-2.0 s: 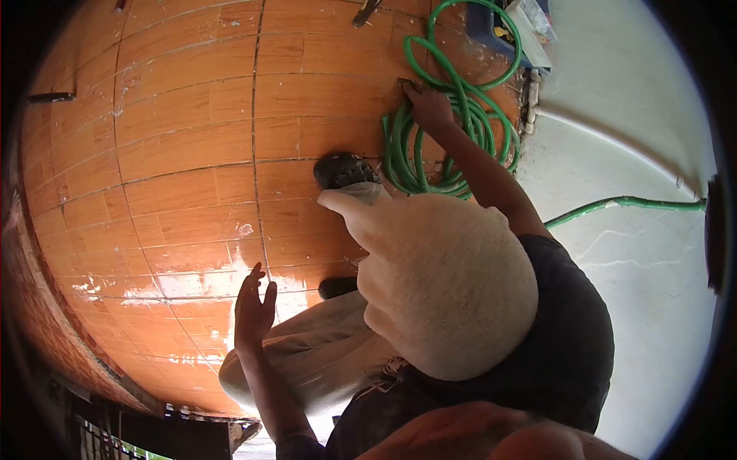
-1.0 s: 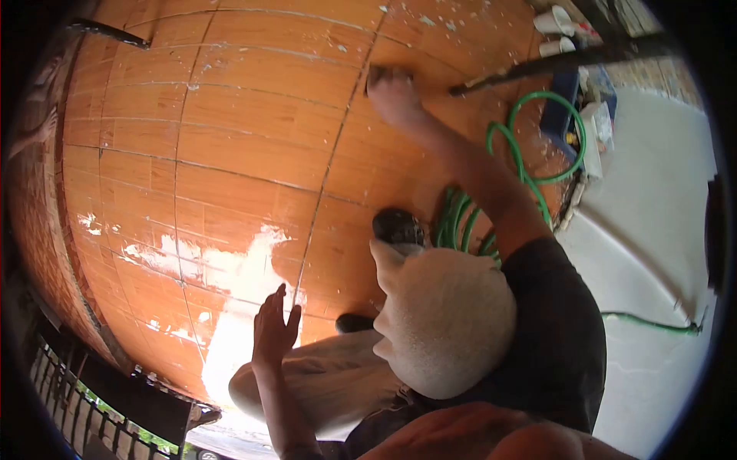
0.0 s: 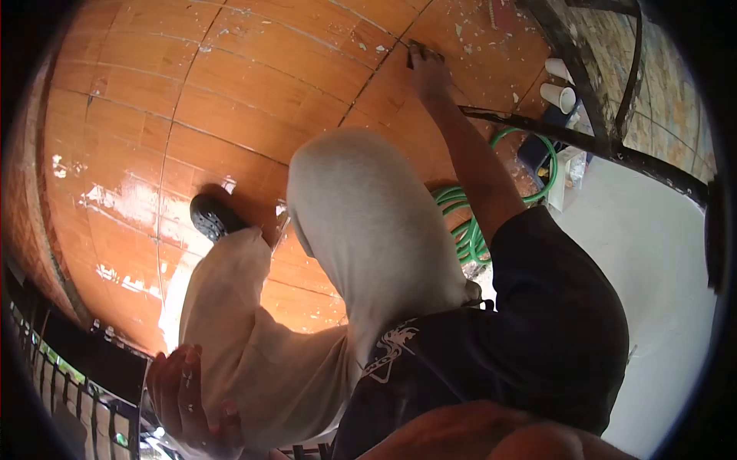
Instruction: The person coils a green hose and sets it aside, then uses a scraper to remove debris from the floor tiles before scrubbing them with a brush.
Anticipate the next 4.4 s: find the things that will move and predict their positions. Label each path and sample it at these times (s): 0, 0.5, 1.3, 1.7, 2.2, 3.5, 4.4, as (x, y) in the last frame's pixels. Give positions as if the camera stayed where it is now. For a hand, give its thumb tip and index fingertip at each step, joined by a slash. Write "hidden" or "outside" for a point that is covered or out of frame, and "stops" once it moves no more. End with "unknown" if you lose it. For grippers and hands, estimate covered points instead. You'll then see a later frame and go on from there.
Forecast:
dark square scraper: (423, 56) (451, 58) (471, 35) outside outside (435, 5) outside
left hand: (220, 397)/(181, 354) (158, 345)/(145, 315) (149, 327)/(140, 306) (154, 326)/(144, 308) (149, 318)/(143, 308) (152, 308)/(140, 282) (137, 302)/(130, 279)
right hand: (417, 60)/(418, 45) (441, 61)/(448, 50) (469, 32)/(477, 36) outside outside (431, 11)/(436, 4) outside

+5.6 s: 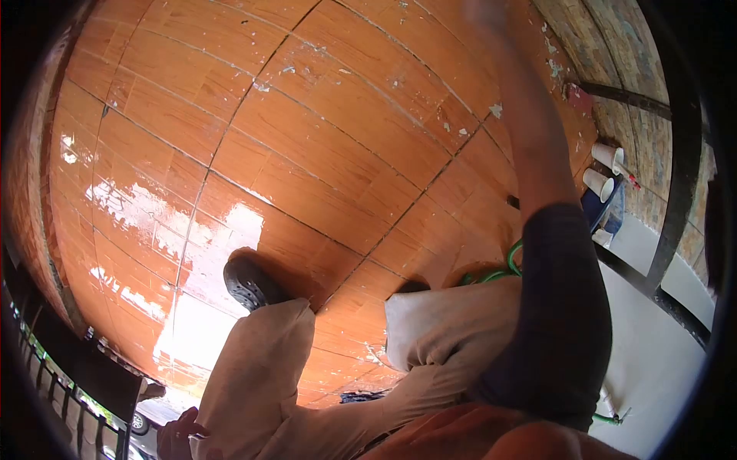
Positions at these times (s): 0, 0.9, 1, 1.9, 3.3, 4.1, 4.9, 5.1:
dark square scraper: hidden (416, 22) outside (293, 64) outside outside outside outside
reddish-brown cylindrical roller: hidden hidden hidden hidden hidden hidden (188, 81) (154, 129)
left hand: (205, 440)/(187, 409) (188, 441)/(165, 401) (183, 442)/(160, 398) (101, 351)/(73, 264) (129, 299)/(122, 236) (131, 306)/(118, 242) (128, 344)/(110, 282) (126, 348)/(108, 287)
right hand: outside/(477, 2) (420, 31)/(423, 26) outside (286, 83)/(293, 72) outside outside outside outside

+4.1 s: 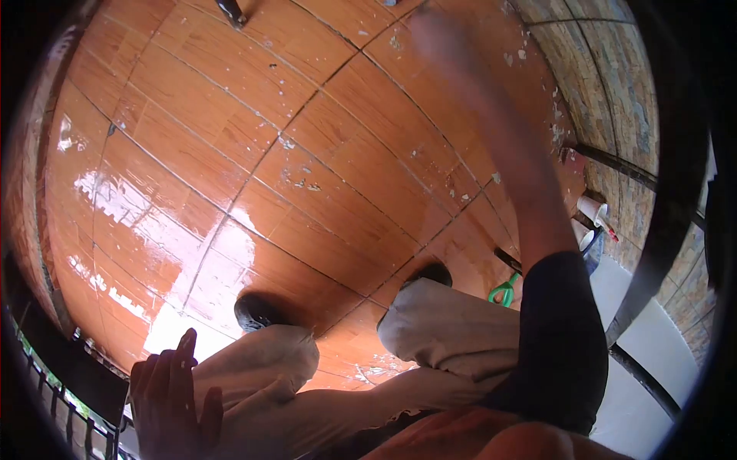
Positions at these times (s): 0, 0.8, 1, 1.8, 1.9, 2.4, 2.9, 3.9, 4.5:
dark square scraper: (426, 21) (371, 10) outside (299, 114) (352, 48) (226, 156) (204, 146) (293, 90) (205, 123)
reddish-brown cylindrical roller: hidden (214, 122) (176, 168) (134, 175) stops
left hand: (211, 387)/(186, 335) (203, 412)/(176, 363) (199, 414)/(172, 366) (192, 409)/(165, 360) (192, 410)/(165, 362) (197, 413)/(170, 362) (183, 418)/(155, 366) (163, 411)/(134, 361) (174, 420)/(147, 370)
right hand: (421, 33)/(421, 29) (370, 17)/(371, 6) outside (300, 123)/(303, 112) (349, 64)/(352, 58) (216, 171)/(224, 154) (194, 159)/(194, 140) (288, 97)/(279, 76) (214, 142)/(192, 129)

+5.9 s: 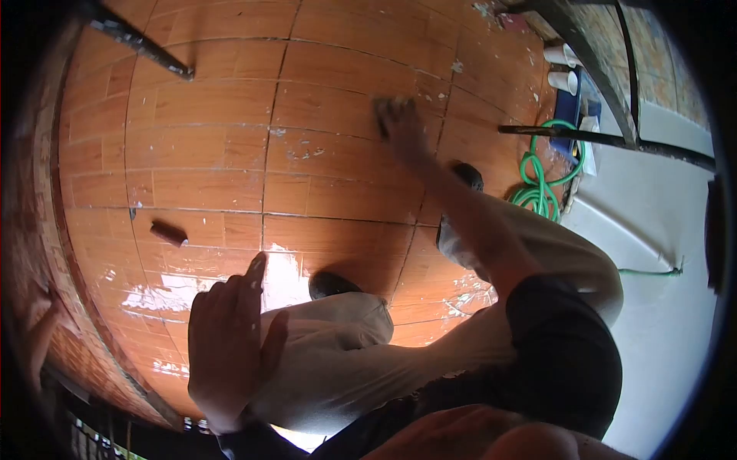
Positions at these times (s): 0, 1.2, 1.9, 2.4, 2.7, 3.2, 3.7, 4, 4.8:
dark square scraper: (393, 116) (512, 186) (512, 90) (516, 76) (506, 99) (475, 74) (516, 105) (526, 109) (520, 42)
left hand: (272, 316)/(258, 254) (571, 24)/outside (592, 30)/outside (619, 74)/(565, 36) (595, 35)/outside (604, 47)/outside (588, 34)/outside (587, 27)/outside (603, 50)/outside
right hand: (387, 130)/(386, 102) (527, 202)/(513, 194) (519, 100)/(522, 87) (526, 83)/(528, 70) (518, 101)/(526, 84) (495, 84)/(493, 82) (527, 111)/(534, 97) (539, 116)/(542, 102) (532, 60)/(533, 49)

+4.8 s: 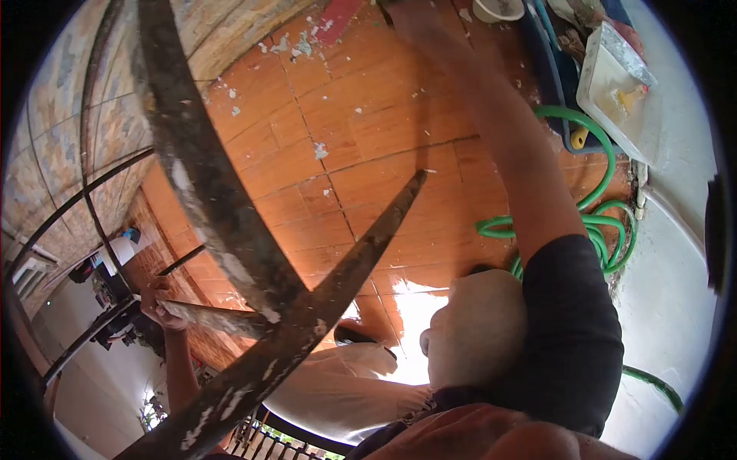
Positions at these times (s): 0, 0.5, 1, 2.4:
dark square scraper: (395, 9) (374, 7) (396, 93) (396, 93)
red scrub brush with yellow bristles: (339, 18) (339, 18) (302, 61) (620, 178)
right hand: (407, 33)/(396, 13) (380, 26)/(370, 7) (314, 97)/(298, 67) (635, 192)/(613, 165)

